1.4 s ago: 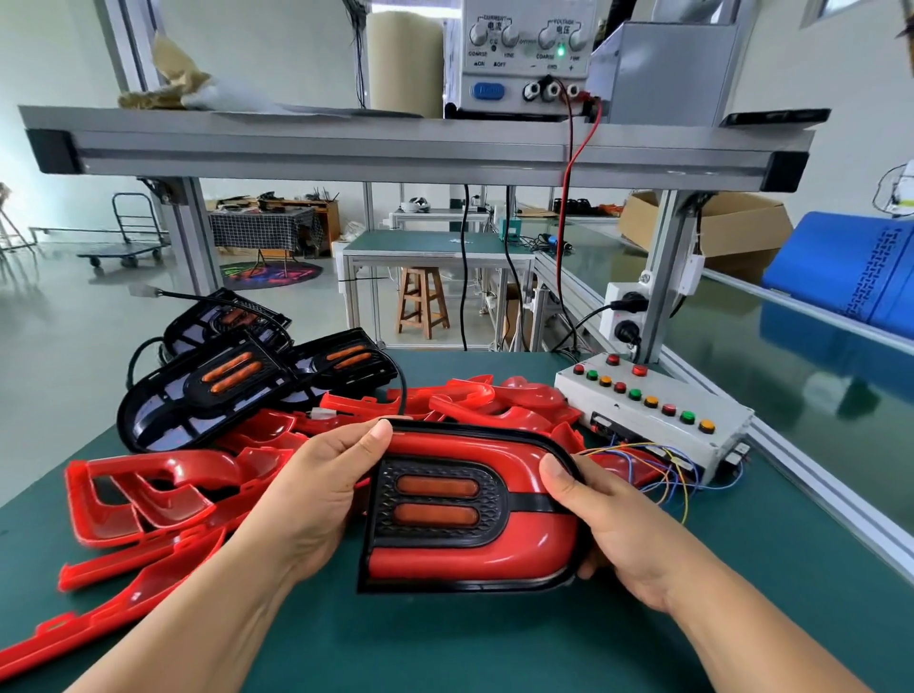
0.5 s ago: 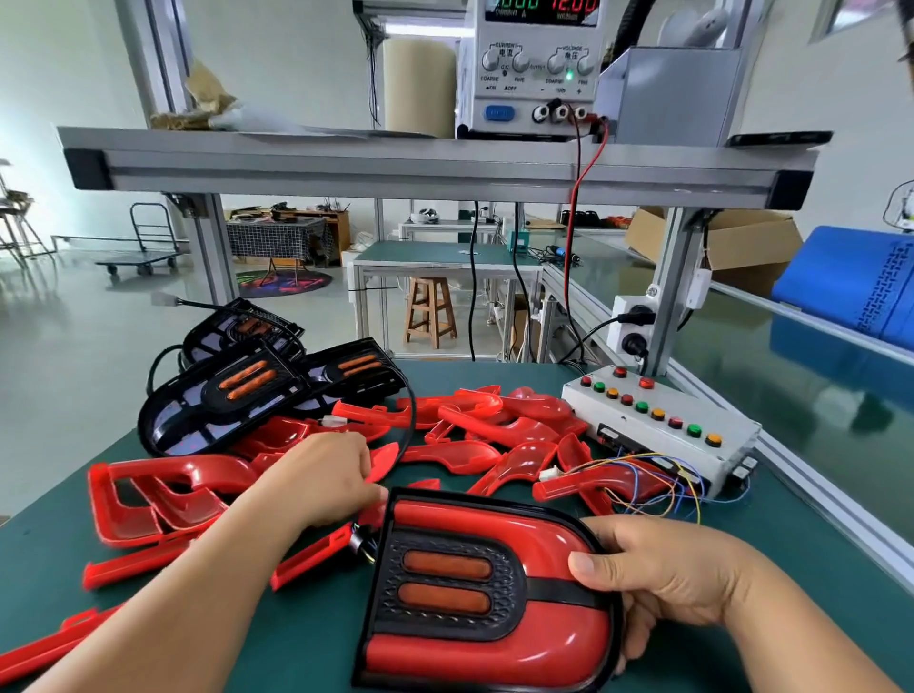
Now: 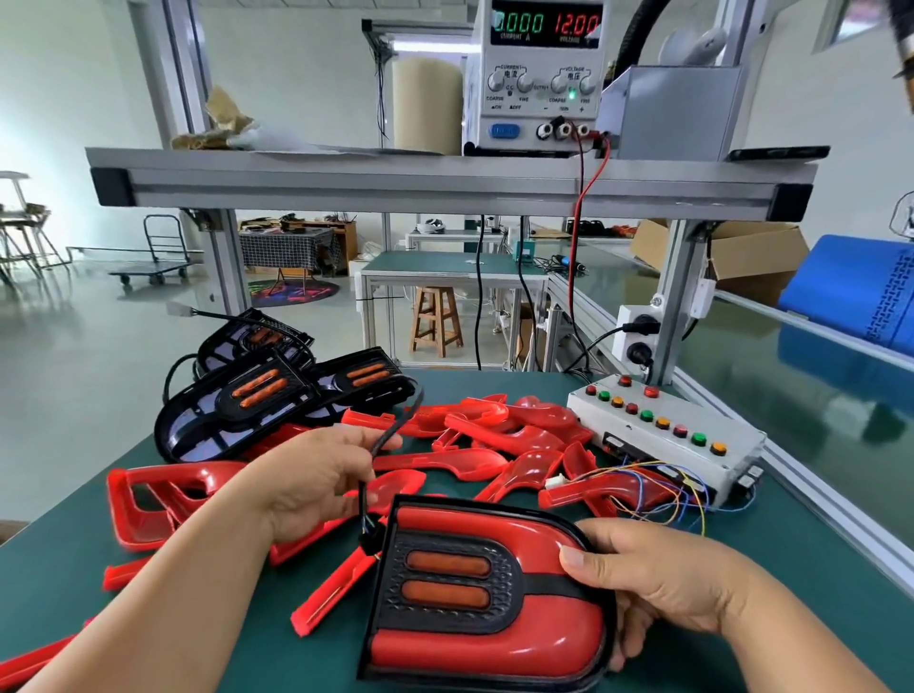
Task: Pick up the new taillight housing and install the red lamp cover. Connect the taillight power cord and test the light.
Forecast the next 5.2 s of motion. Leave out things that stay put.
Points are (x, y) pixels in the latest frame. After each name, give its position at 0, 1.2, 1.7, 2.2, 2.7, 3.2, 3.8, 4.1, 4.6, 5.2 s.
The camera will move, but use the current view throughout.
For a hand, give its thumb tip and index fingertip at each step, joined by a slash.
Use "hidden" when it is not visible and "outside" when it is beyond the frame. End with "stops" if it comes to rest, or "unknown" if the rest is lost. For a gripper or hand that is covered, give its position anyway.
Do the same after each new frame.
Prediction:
red and black taillight with cord: (488, 593) (470, 569) (470, 569) (470, 569) (470, 569) (470, 569) (470, 569) (470, 569) (467, 572) (472, 521)
white test connector with colored wires: (556, 483) hidden hidden (557, 482) (553, 448) (557, 430) (551, 437) (549, 438) (556, 448) (552, 467)
left hand: (380, 477)/(408, 451) (327, 354)/(367, 375) (340, 288)/(353, 282) (410, 79)/(393, 75) (512, 418)/(519, 408) (523, 438)/(546, 422) (528, 436)/(534, 422) (527, 436)/(533, 424) outside/(446, 478) (398, 639)/(406, 426)
right hand: (549, 555)/(531, 554) (428, 322)/(422, 362) (470, 421)/(489, 461) (570, 460)/(580, 470) (577, 433)/(580, 458) (581, 417)/(581, 438) (574, 425)/(572, 445) (567, 426)/(572, 450) (580, 431)/(582, 464) (564, 449)/(578, 461)

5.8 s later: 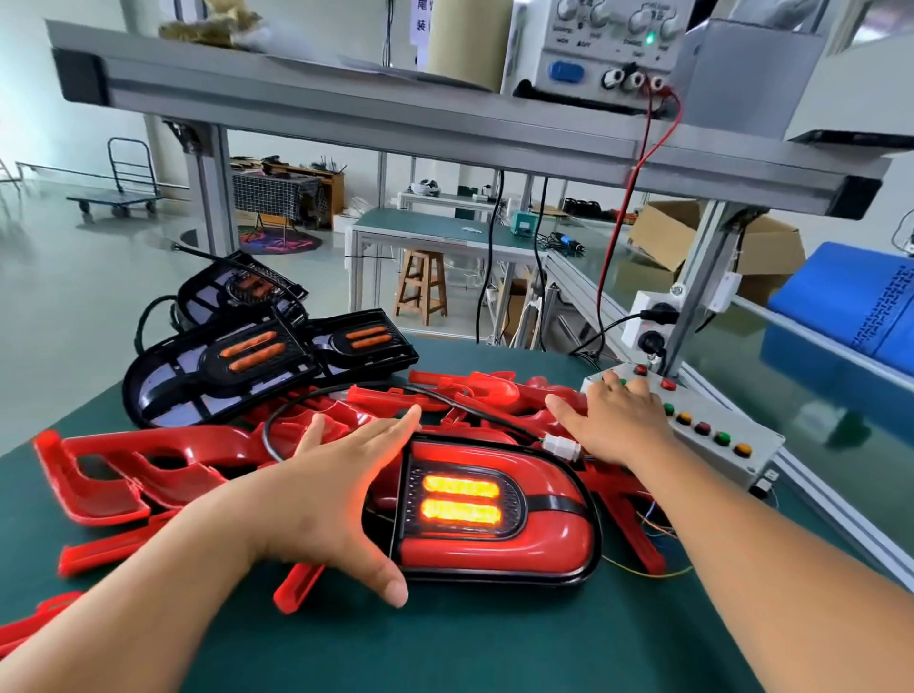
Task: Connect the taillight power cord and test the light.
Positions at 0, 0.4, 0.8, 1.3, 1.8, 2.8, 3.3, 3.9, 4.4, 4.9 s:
left hand: (409, 618)/(422, 397) (417, 616)/(427, 396) (415, 607)/(419, 391) (414, 599)/(409, 388) (413, 603)/(412, 392) (415, 599)/(408, 391) (411, 605)/(413, 396) (414, 599)/(410, 393) stops
right hand: (548, 397)/(592, 380) (548, 407)/(591, 398) (552, 403)/(591, 399) (571, 411)/(618, 403) (567, 412)/(616, 407) (611, 442)/(671, 433) (608, 442)/(672, 431) (607, 443)/(664, 436) (604, 442)/(665, 432) (569, 407)/(614, 389)

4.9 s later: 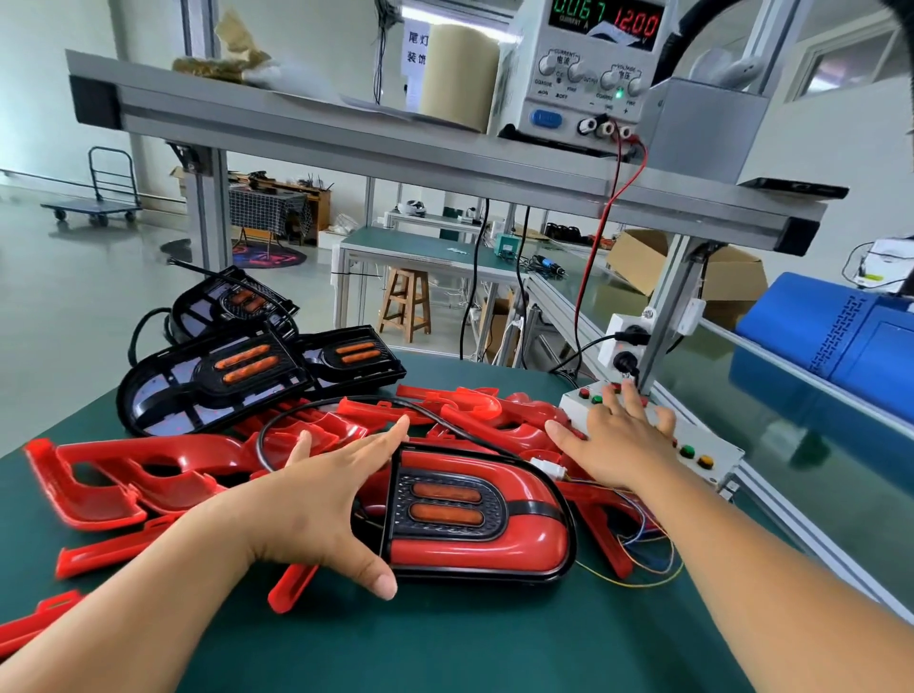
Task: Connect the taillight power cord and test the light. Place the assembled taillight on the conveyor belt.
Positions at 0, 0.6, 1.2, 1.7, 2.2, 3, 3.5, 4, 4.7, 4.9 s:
white test connector with colored wires: (556, 470) (556, 470) (556, 470) (556, 470) (556, 470) (556, 470) (556, 470) (554, 467) (560, 442) (560, 438)
left hand: (404, 591)/(399, 402) (404, 592)/(404, 404) (400, 601)/(410, 410) (401, 601)/(408, 406) (403, 590)/(404, 404) (399, 600)/(407, 408) (400, 596)/(405, 405) (450, 426)/(469, 383) (542, 443)/(541, 440) (540, 431)/(534, 434)
right hand: (547, 421)/(589, 405) (537, 430)/(581, 417) (535, 437)/(571, 408) (530, 438)/(565, 407) (534, 428)/(575, 393) (532, 425)/(571, 396) (549, 409)/(570, 414) (565, 445)/(574, 473) (567, 433)/(570, 460) (569, 430)/(576, 461)

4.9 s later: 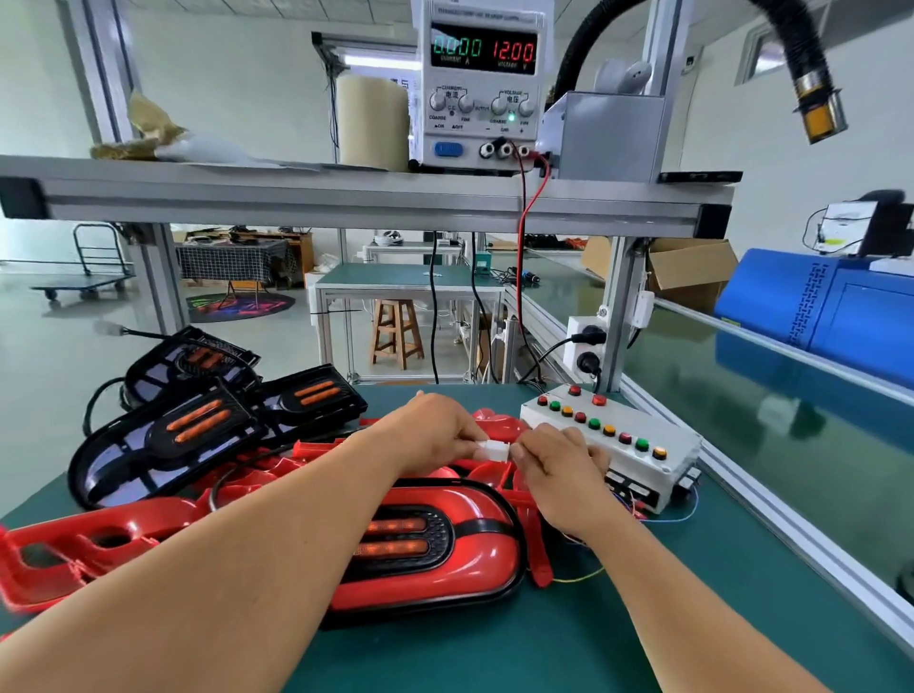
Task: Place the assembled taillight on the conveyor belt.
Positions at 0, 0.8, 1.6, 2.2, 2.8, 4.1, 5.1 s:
red and black taillight with cord: (426, 546) (424, 543) (391, 478) (338, 463) (290, 464) (760, 460) (839, 355)
white test connector with colored wires: (501, 451) hidden hidden (530, 481) stops
left hand: (487, 447)/(485, 450) (100, 97)/(116, 109) (225, 448)/(242, 433) (295, 455)/(314, 442) (216, 456)/(275, 448) (686, 421)/(702, 431) (765, 334)/(802, 341)
right hand: (519, 441)/(526, 472) (398, 498)/(426, 486) (410, 428)/(414, 447) (383, 409)/(388, 419) (438, 382)/(434, 406) (849, 454)/(790, 459) outside/(864, 369)

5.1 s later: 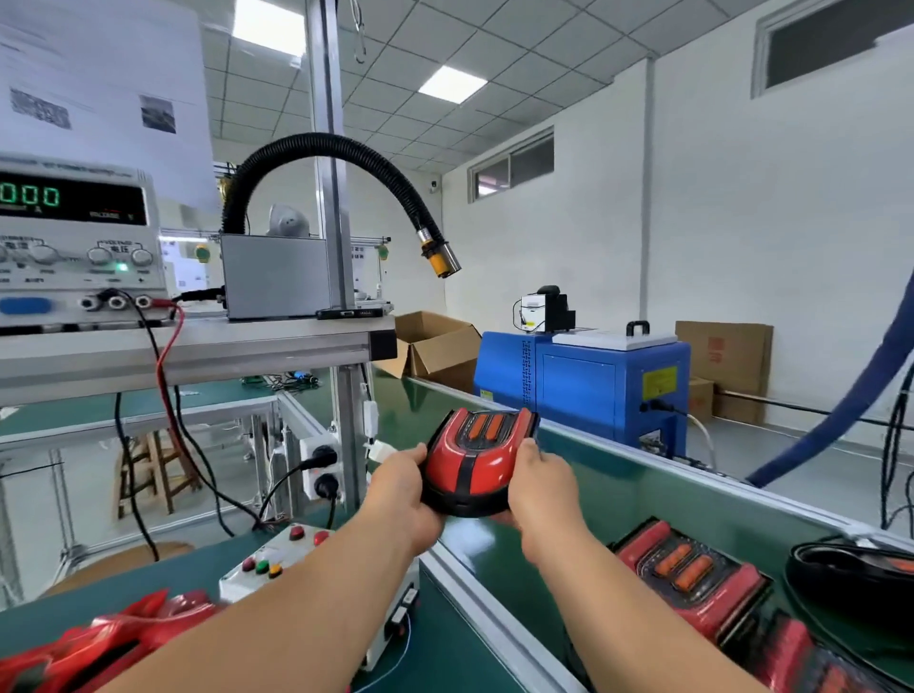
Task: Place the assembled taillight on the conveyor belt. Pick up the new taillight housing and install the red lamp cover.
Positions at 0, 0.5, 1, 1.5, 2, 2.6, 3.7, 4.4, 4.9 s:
red and black taillight with cord: (478, 457) (594, 535) (837, 612) (894, 689) outside outside hidden hidden hidden
left hand: (431, 447)/(456, 449) (491, 462)/(581, 509) (754, 555)/(789, 571) (785, 593)/(785, 628) (754, 602)/(750, 618) (687, 541)/(640, 472) outside outside outside
right hand: (528, 441)/(504, 461) (676, 523)/(631, 547) outside/(880, 676) outside outside outside outside outside outside

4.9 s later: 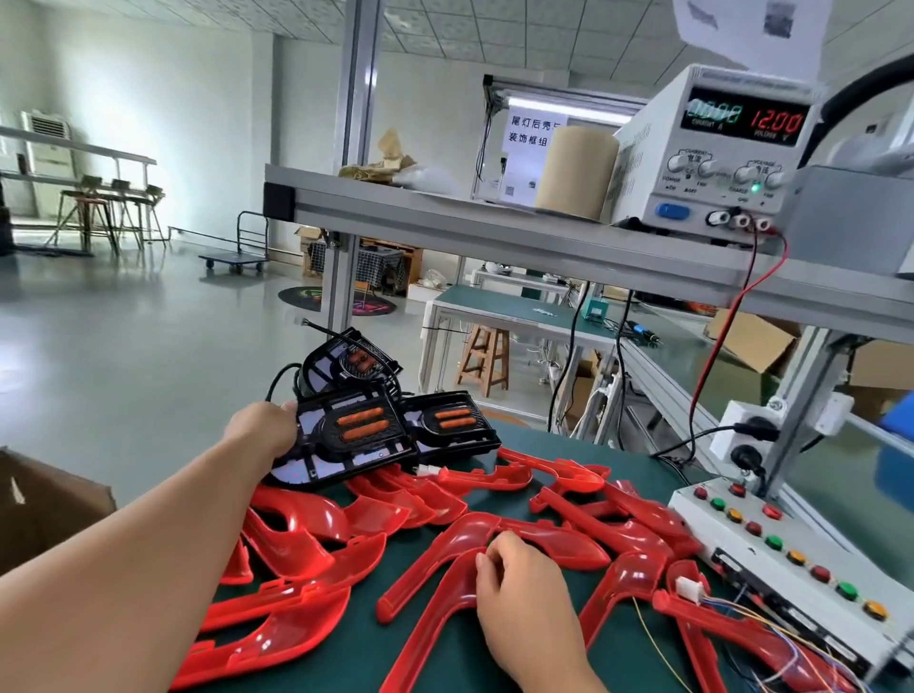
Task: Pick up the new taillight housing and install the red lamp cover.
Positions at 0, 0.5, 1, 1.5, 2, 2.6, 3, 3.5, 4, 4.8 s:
black taillight housing with LED board: (343, 436) (397, 376) (540, 491) (564, 606) (519, 647) (500, 563) (509, 598) (561, 625) (629, 638) (629, 638)
curved red lamp cover: (623, 582) (623, 582) (623, 582) (623, 582) (623, 582) (642, 579) (655, 540) (628, 521) (586, 473) (620, 660)
left hand: (285, 399)/(272, 428) (332, 337)/(340, 380) (486, 494)/(496, 507) (453, 447)/(481, 460) (487, 516)/(508, 536) (438, 474)/(458, 485) (454, 495)/(475, 518) (497, 501)/(499, 520) (587, 510)/(583, 468) (641, 662)/(659, 597)
right hand: (480, 542)/(482, 563) (481, 529)/(476, 534) (609, 478)/(556, 505) (621, 521)/(588, 562) (663, 525)/(628, 571) (546, 626)/(576, 578) (727, 550)/(710, 572) (712, 542)/(693, 542) (627, 544)/(615, 549) (665, 608)/(695, 662)

